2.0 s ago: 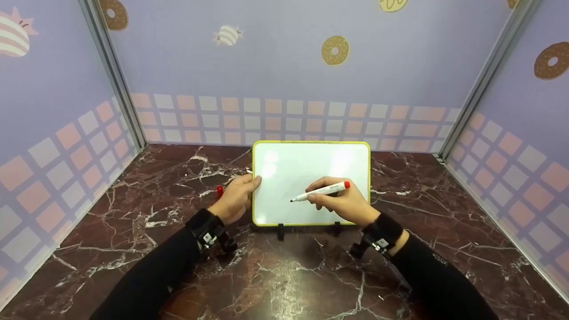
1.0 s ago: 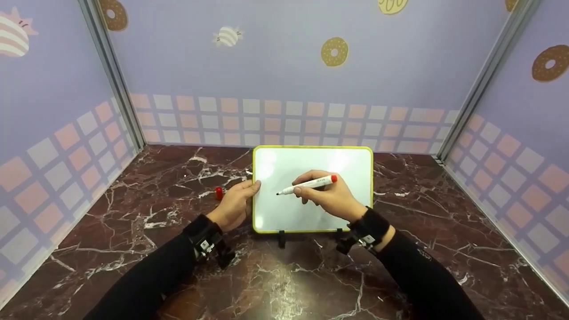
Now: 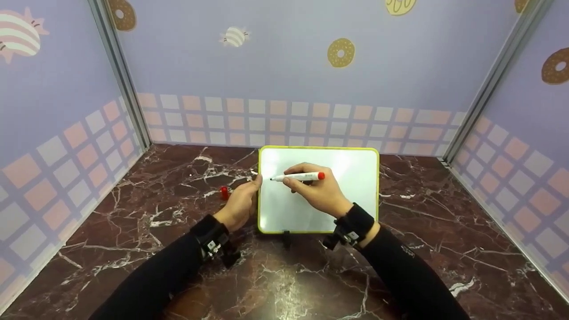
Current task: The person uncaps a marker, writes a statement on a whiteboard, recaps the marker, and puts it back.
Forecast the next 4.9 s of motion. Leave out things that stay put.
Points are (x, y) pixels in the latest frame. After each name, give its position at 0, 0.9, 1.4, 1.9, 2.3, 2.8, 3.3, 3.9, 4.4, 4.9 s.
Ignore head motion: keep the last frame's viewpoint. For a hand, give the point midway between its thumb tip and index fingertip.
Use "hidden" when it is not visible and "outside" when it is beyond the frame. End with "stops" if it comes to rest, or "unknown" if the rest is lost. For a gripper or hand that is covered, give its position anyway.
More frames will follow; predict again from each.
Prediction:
white marker with red end: (298, 177) (295, 179) (294, 181) (295, 182) (294, 183) (294, 186) (293, 190) (292, 193) (292, 196) (291, 198)
right hand: (281, 174) (279, 175) (279, 176) (278, 178) (278, 180) (278, 184) (278, 188) (277, 192) (276, 197) (275, 198)

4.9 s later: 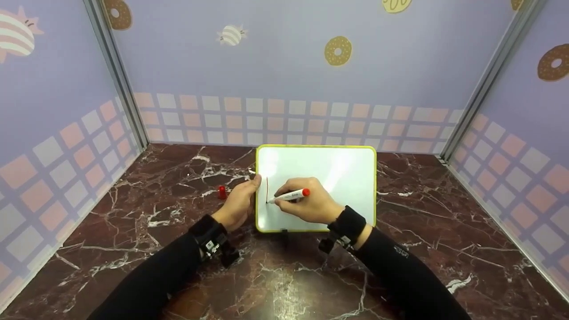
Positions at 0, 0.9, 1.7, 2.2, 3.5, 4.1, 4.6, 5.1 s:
white marker with red end: (289, 196) (291, 188) (291, 189) (292, 188) (299, 185) (301, 185) (302, 181) (303, 179)
right hand: (273, 197) (275, 186) (275, 186) (277, 185) (285, 183) (286, 183) (287, 176) (287, 176)

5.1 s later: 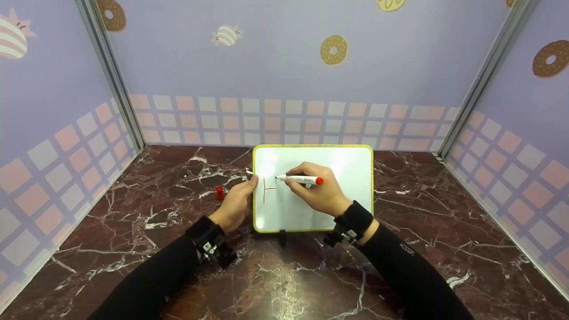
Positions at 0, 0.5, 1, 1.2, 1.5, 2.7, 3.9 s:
white marker with red end: (300, 179) (299, 182) (299, 185) (299, 186) (298, 187) (296, 192) (303, 186)
right hand: (284, 176) (284, 177) (283, 182) (283, 183) (283, 186) (281, 194) (287, 185)

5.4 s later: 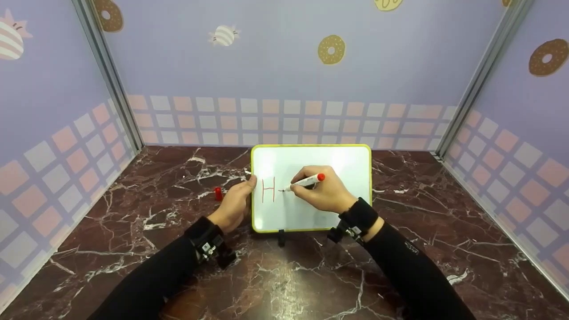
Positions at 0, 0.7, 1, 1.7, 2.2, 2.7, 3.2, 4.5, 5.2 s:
white marker with red end: (304, 183) (309, 179) (310, 178) (305, 180) (301, 182) (301, 185) (302, 186) (308, 182) (315, 175)
right hand: (289, 183) (294, 179) (294, 177) (288, 178) (286, 181) (284, 185) (286, 187) (293, 184) (299, 174)

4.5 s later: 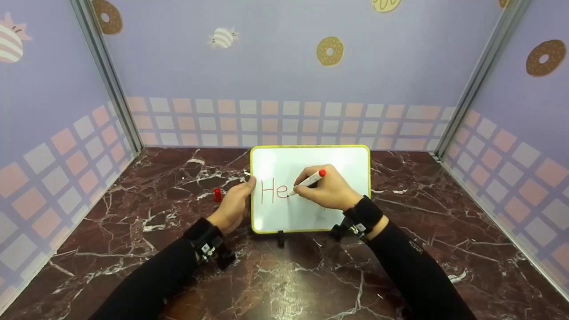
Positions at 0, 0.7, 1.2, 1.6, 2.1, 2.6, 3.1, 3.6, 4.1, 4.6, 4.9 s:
white marker with red end: (307, 183) (314, 176) (317, 177) (315, 178) (315, 178) (315, 179) (316, 179) (315, 181) (313, 184) stops
right hand: (292, 185) (298, 175) (299, 175) (299, 175) (298, 175) (299, 176) (299, 177) (298, 181) (297, 184) stops

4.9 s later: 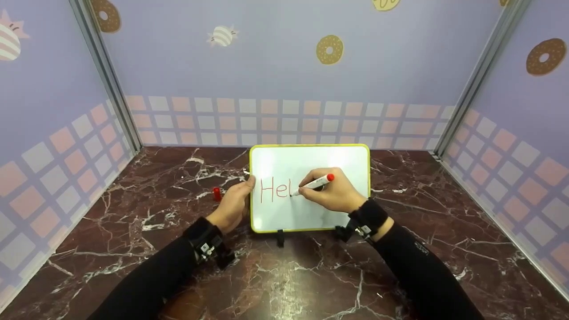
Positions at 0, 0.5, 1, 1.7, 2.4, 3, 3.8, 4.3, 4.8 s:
white marker with red end: (313, 185) (314, 184) (319, 177) (320, 174) (319, 175) (318, 179) (317, 183) stops
right hand: (297, 186) (299, 184) (303, 177) (304, 173) (303, 173) (302, 178) (300, 185) stops

